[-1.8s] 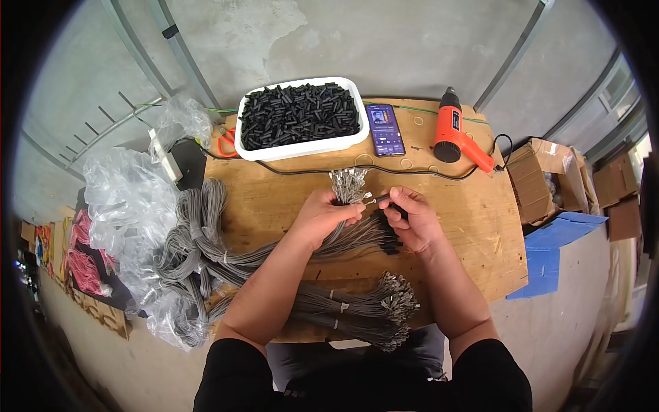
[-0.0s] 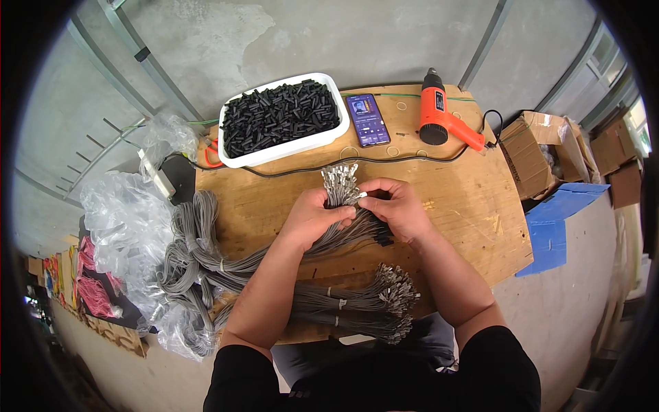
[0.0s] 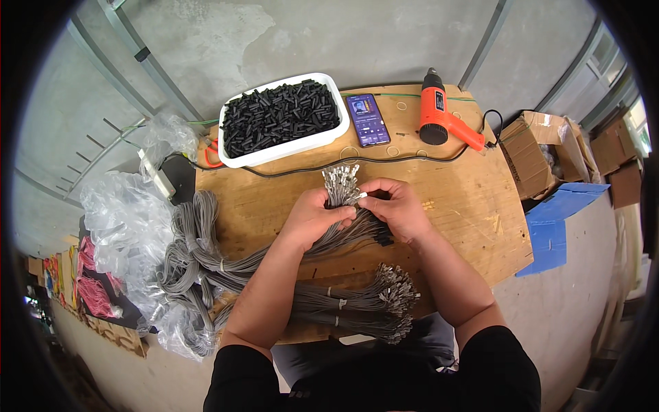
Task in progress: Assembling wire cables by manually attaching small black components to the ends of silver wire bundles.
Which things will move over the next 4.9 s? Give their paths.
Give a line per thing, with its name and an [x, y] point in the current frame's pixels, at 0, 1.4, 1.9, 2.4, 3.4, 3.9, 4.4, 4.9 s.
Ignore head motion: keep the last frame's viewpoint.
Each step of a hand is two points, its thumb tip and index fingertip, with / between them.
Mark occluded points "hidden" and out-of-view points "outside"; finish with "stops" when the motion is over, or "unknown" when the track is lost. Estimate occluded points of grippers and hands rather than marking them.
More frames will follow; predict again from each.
small black sleeve: hidden [375, 184] [364, 191] [364, 192] [369, 191] [365, 198] [363, 199] hidden
right hand: [363, 200]/[360, 193] [382, 181]/[374, 175] [371, 191]/[369, 186] [372, 190]/[369, 183] [380, 180]/[374, 184] [375, 185]/[372, 191] [373, 190]/[368, 193] [380, 182]/[376, 181]

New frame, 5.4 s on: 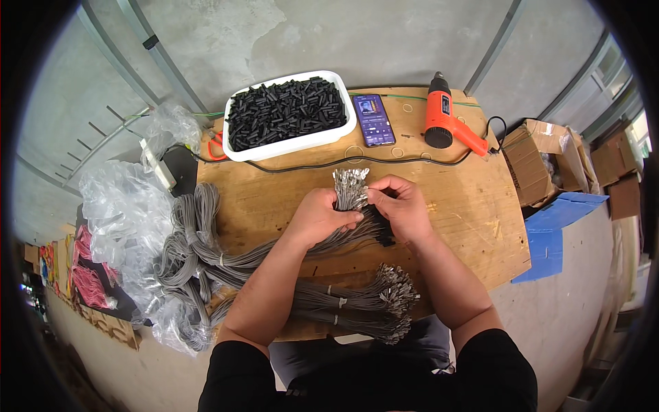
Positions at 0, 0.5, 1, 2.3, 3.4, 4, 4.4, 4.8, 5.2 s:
grey wire bundle with silver terminals: [350, 193] [343, 189] [341, 186] [337, 183] [339, 184] stops
left hand: [359, 216]/[357, 212] [356, 210]/[356, 205] [356, 209]/[353, 203] [351, 199]/[351, 199] [352, 198]/[352, 201] [354, 200]/[354, 201] [354, 199]/[354, 200] [355, 201]/[354, 203] [357, 204]/[355, 204]
right hand: [369, 193]/[369, 191] [365, 200]/[366, 202] [375, 194]/[377, 195] [379, 189]/[368, 180] [376, 190]/[372, 183] [375, 189]/[372, 186] [385, 181]/[376, 185] [382, 185]/[374, 188] [377, 190]/[371, 193]

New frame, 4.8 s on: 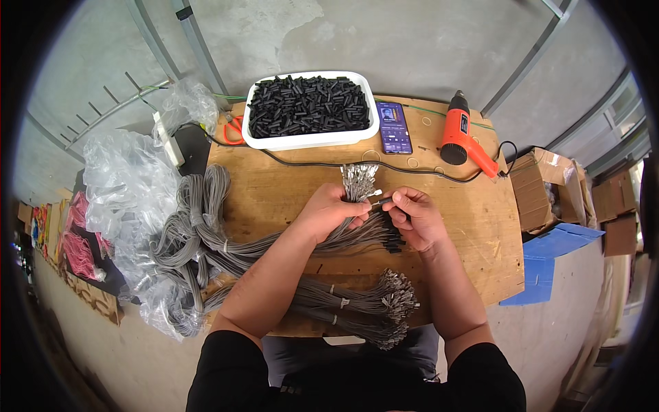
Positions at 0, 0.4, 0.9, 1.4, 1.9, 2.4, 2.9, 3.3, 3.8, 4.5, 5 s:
handful of small black sleeves: [407, 218] [404, 219] [403, 219] [403, 220] [413, 215] hidden hidden hidden hidden [430, 199] [412, 206]
left hand: [368, 204]/[367, 206] [370, 207]/[368, 207] [369, 212]/[367, 207] [368, 213]/[366, 209] [368, 212]/[367, 207] [368, 218]/[368, 212] [368, 207]/[367, 204] [368, 205]/[367, 206] [374, 204]/[372, 203] [368, 201]/[366, 201] [366, 202]/[365, 201]
right hand: [396, 193]/[388, 194] [391, 196]/[384, 198] [392, 197]/[384, 199] [390, 200]/[382, 200] [397, 193]/[393, 193] [383, 198]/[382, 194] [384, 203]/[382, 200] [379, 264]/[359, 258] [391, 410]/outside [437, 188]/[430, 187] [409, 184]/[398, 182]

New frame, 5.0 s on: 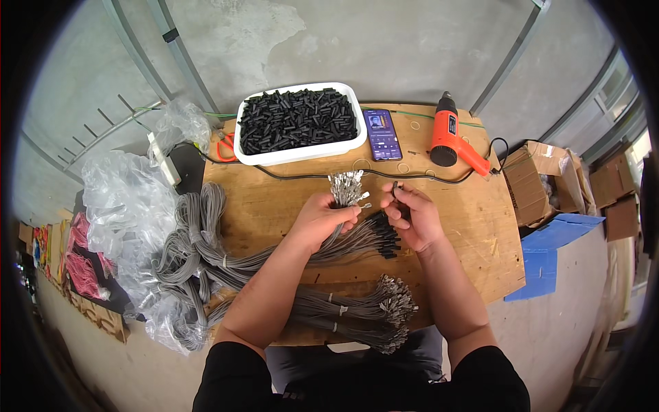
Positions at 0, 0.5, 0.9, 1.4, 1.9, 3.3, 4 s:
handful of small black sleeves: [404, 211] [401, 218] hidden hidden hidden [397, 227] [397, 227]
small black sleeve: [395, 188] [386, 198] [379, 204] [376, 205] [376, 208] [372, 214] [372, 216]
right hand: [400, 190]/[389, 188] [391, 200]/[381, 192] [382, 206]/[381, 197] [382, 207]/[380, 198] [381, 206]/[379, 202] [383, 205]/[380, 207] [383, 207]/[379, 208]

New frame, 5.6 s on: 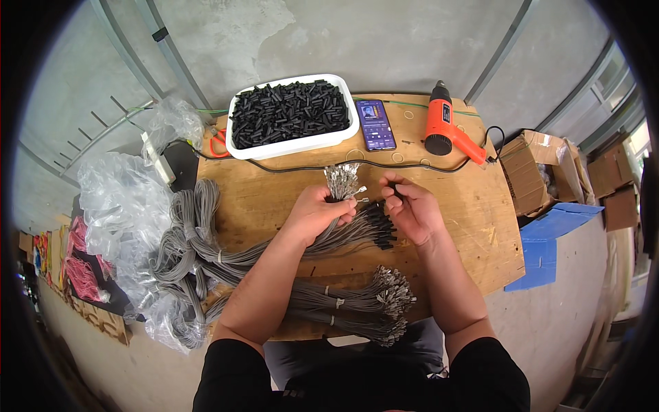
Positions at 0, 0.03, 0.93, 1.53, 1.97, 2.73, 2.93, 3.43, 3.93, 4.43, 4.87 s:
handful of small black sleeves: [401, 198] [401, 198] hidden hidden hidden [393, 213] [390, 217] [390, 216] hidden hidden hidden
small black sleeve: [392, 185] [392, 185] [371, 193] [370, 197] [368, 198] [369, 200] [366, 203] [365, 203] hidden hidden hidden
right hand: [398, 181]/[388, 173] [398, 181]/[388, 173] [377, 195]/[374, 188] [376, 195]/[372, 187] [376, 194]/[373, 190] [381, 190]/[374, 194] [378, 193]/[372, 196] [378, 194]/[372, 196] [374, 198]/[371, 191] [371, 201]/[370, 200] [370, 203]/[370, 202]

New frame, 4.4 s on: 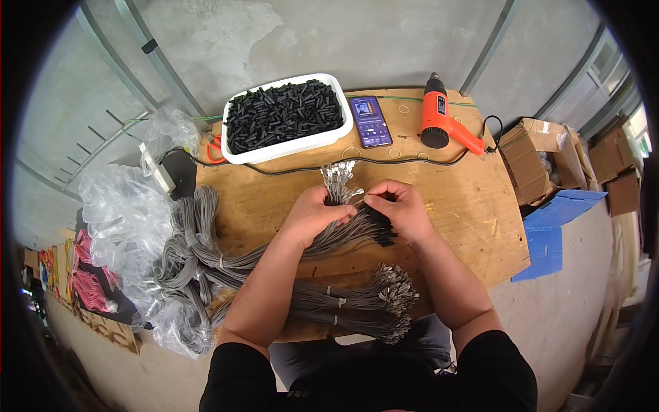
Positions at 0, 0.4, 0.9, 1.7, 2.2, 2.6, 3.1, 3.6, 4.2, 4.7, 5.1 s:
small black sleeve: hidden hidden [394, 181] [366, 194] [367, 195] [368, 197] [367, 197] [371, 194] [365, 203] hidden hidden
right hand: [368, 199]/[368, 198] [368, 201]/[368, 200] [400, 176]/[396, 171] [373, 197]/[370, 189] [373, 195]/[370, 189] [374, 196]/[371, 192] [374, 196]/[370, 191] [381, 185]/[372, 187] [375, 193]/[370, 196] [382, 186]/[378, 187] [367, 199]/[364, 193]

